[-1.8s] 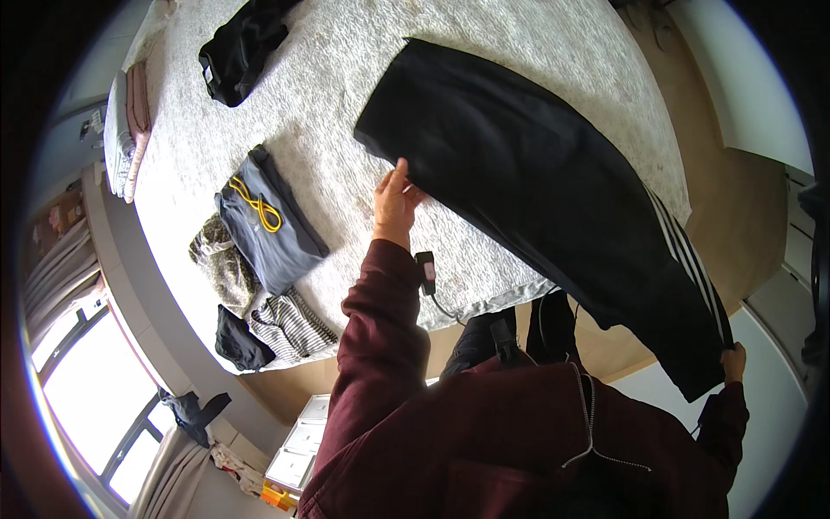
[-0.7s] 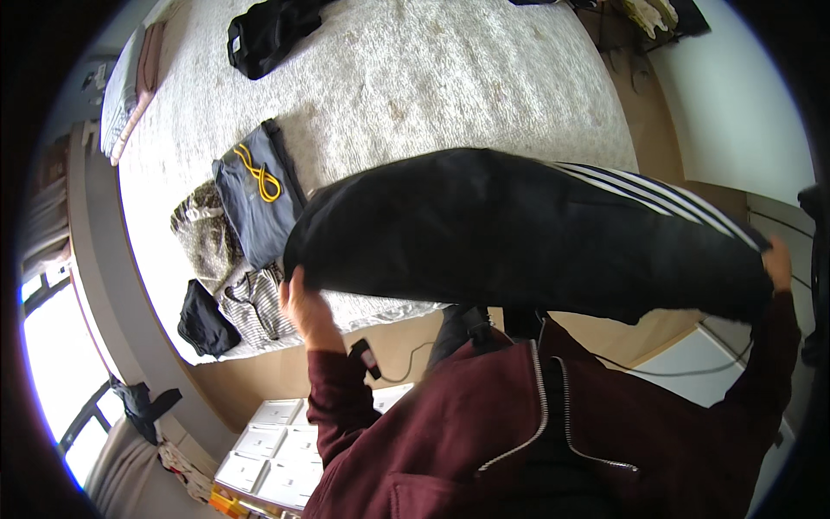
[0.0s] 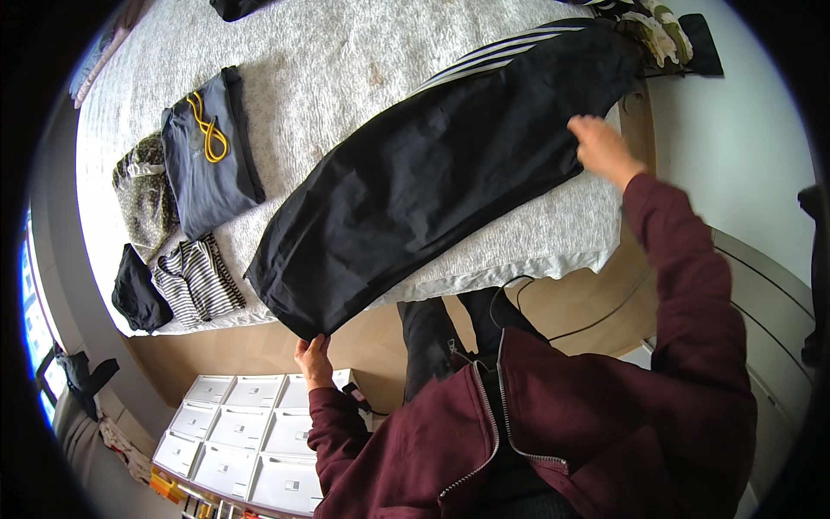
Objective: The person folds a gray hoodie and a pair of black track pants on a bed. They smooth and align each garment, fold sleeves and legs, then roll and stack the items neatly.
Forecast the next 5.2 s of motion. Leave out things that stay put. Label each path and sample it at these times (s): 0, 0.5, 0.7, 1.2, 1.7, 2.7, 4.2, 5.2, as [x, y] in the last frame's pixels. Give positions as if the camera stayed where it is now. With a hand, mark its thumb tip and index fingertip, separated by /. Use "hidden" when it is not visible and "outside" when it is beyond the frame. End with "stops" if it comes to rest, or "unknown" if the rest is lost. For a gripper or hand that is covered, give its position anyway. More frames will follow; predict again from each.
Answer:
black track pants with white stripes: [447, 169] [431, 171] [434, 179] [417, 197] [397, 207] [373, 197] [384, 215] [383, 218]
left hand: [318, 334]/[314, 330] [309, 327]/[310, 324] [318, 325]/[320, 324] [303, 309]/[295, 295] [264, 282]/[248, 286] [323, 259]/[281, 235] [338, 216]/[317, 200] [312, 219]/[300, 226]
right hand: [586, 139]/[576, 128] [586, 163]/[580, 159] [597, 175]/[591, 171] [601, 165]/[602, 166] [509, 182]/[508, 177] [317, 232]/[322, 227] [385, 182]/[372, 151] [383, 185]/[369, 153]

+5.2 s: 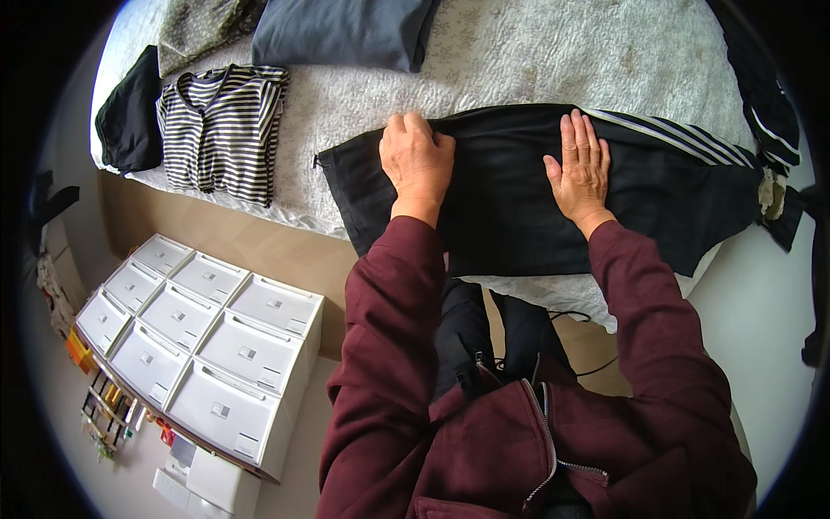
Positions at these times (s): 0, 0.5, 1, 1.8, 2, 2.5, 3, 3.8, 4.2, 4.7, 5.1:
black track pants with white stripes: [534, 192] [533, 192] [536, 191] [520, 197] [538, 191] [529, 194] [524, 190] [518, 186] [510, 190] [499, 200] [510, 193]
left hand: [441, 133]/[423, 133] [440, 138]/[441, 116] [462, 170]/[434, 137] [362, 214]/[352, 218] [356, 219]/[355, 206] [366, 224]/[370, 200] [357, 220]/[368, 204] [351, 220]/[367, 203] [348, 221]/[363, 209] [340, 215]/[332, 201] [385, 277]/[369, 269]
right hand: [545, 156]/[565, 117] [546, 157]/[565, 117] [548, 156]/[565, 117] [545, 160]/[539, 147] [451, 205]/[441, 199] [409, 214]/[411, 210] [403, 214]/[407, 203] [409, 201]/[406, 199] [394, 210]/[398, 208] [426, 333]/[434, 325] [403, 241]/[364, 200]

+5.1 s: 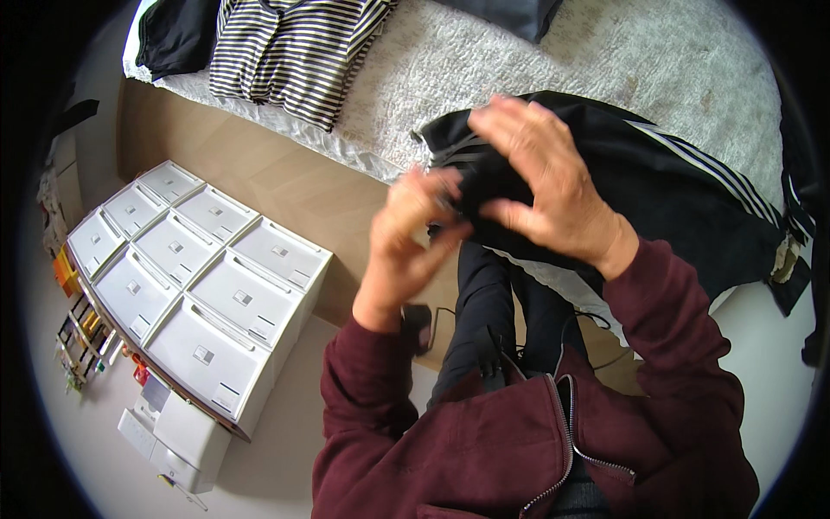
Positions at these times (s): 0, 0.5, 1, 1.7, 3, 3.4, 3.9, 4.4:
black track pants with white stripes: [622, 182] [611, 214] [629, 166] [594, 202] [620, 199] [625, 194] [622, 191] [608, 192]
left hand: [462, 234]/[450, 221] [444, 128]/[428, 120] [409, 107]/[419, 113] [394, 109]/[393, 107] [396, 155]/[385, 134] [403, 200]/[404, 186] [396, 202]/[396, 187] [396, 196]/[398, 178]
right hand: [499, 199]/[483, 142] [507, 374]/[514, 368] [456, 115]/[458, 106] [607, 142]/[615, 127] [640, 279]/[649, 265] [694, 290]/[708, 285] [695, 297]/[698, 294] [694, 277]/[711, 267]

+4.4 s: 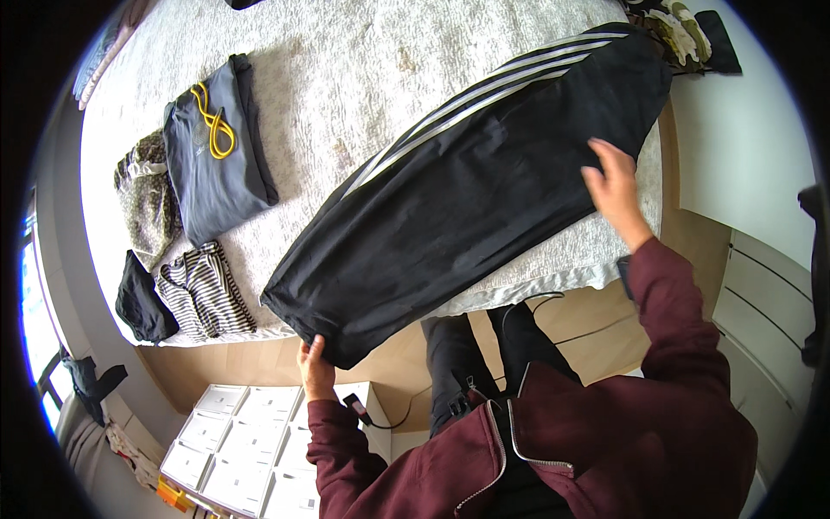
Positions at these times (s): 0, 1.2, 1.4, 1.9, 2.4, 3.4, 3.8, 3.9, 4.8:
black track pants with white stripes: [473, 188] [506, 215] [604, 163] [606, 111] [563, 112] [529, 153] [529, 156] stops
left hand: [318, 337]/[315, 323] [354, 403]/[307, 276] [593, 185]/[500, 72] [546, 78]/[506, 64] [447, 103]/[458, 107] [390, 150]/[389, 146] [381, 143]/[380, 138] stops
right hand: [586, 176]/[589, 149] [431, 178]/[423, 135] [496, 222]/[474, 203] [607, 206]/[568, 203] [531, 223]/[529, 214] [508, 283]/[508, 275] [516, 288]/[516, 283] stops

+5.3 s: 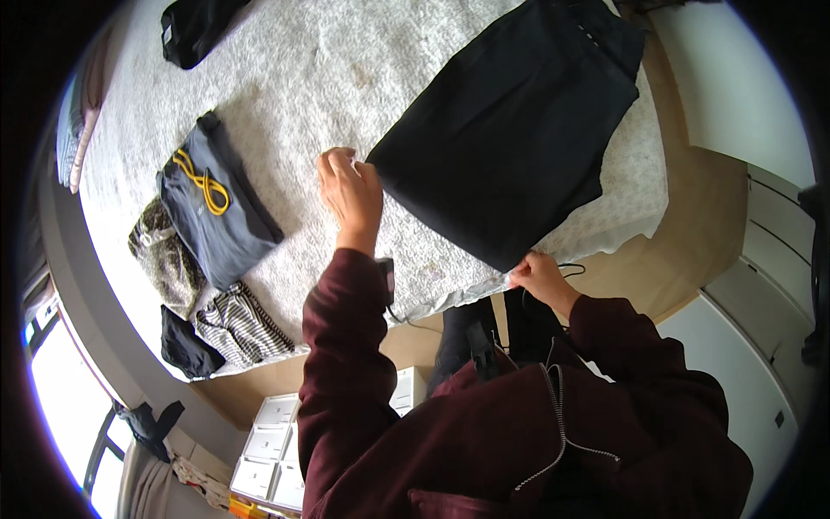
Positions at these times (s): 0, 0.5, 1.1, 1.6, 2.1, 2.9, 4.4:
black track pants with white stripes: [512, 136] [509, 126] [509, 126] [516, 148] [521, 132] [584, 65] [566, 128]
left hand: [364, 165]/[360, 155] [430, 143]/[426, 105] [458, 168]/[439, 127] [423, 217]/[425, 209] [468, 223]/[467, 209] [579, 27]/[564, 21] [477, 163]/[488, 145]
right hand: [513, 270]/[513, 264] [546, 139]/[558, 104] [529, 72]/[529, 31] [481, 95]/[470, 61] [452, 66]/[448, 39] [629, 156]/[596, 146] [624, 200]/[631, 188]

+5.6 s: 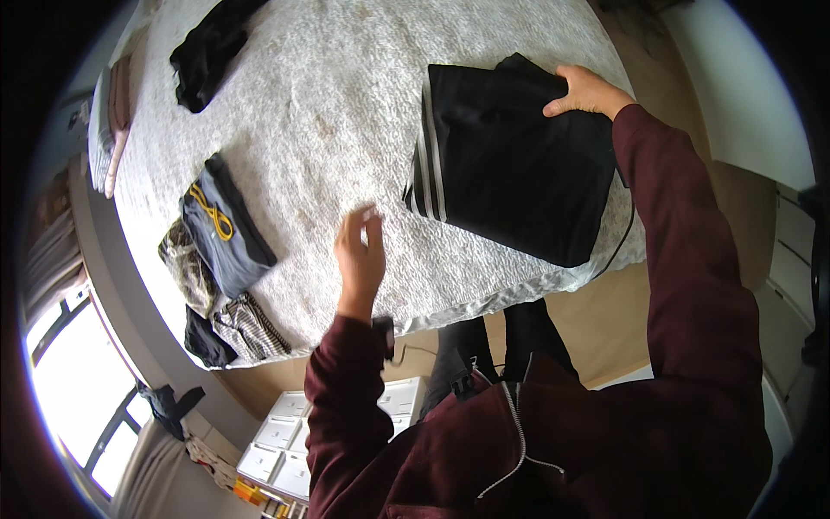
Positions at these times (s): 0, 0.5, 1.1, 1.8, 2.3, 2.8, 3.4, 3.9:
black track pants with white stripes: [512, 158] [496, 171] [415, 243] [415, 243] [404, 252] [322, 323] [287, 365] [341, 288]
left hand: [375, 218]/[373, 210] [416, 345]/[414, 345] [354, 367]/[353, 365] [385, 290]/[380, 281] [372, 296]/[370, 280] [305, 351]/[296, 329] [269, 363]/[262, 343] [317, 314]/[315, 302]
right hand: [548, 113]/[553, 80] [543, 136]/[522, 92] [473, 326]/[447, 298] [472, 260]/[482, 252] [477, 255]/[482, 237] [389, 315]/[386, 286] [333, 374]/[335, 353] [403, 334]/[410, 329]

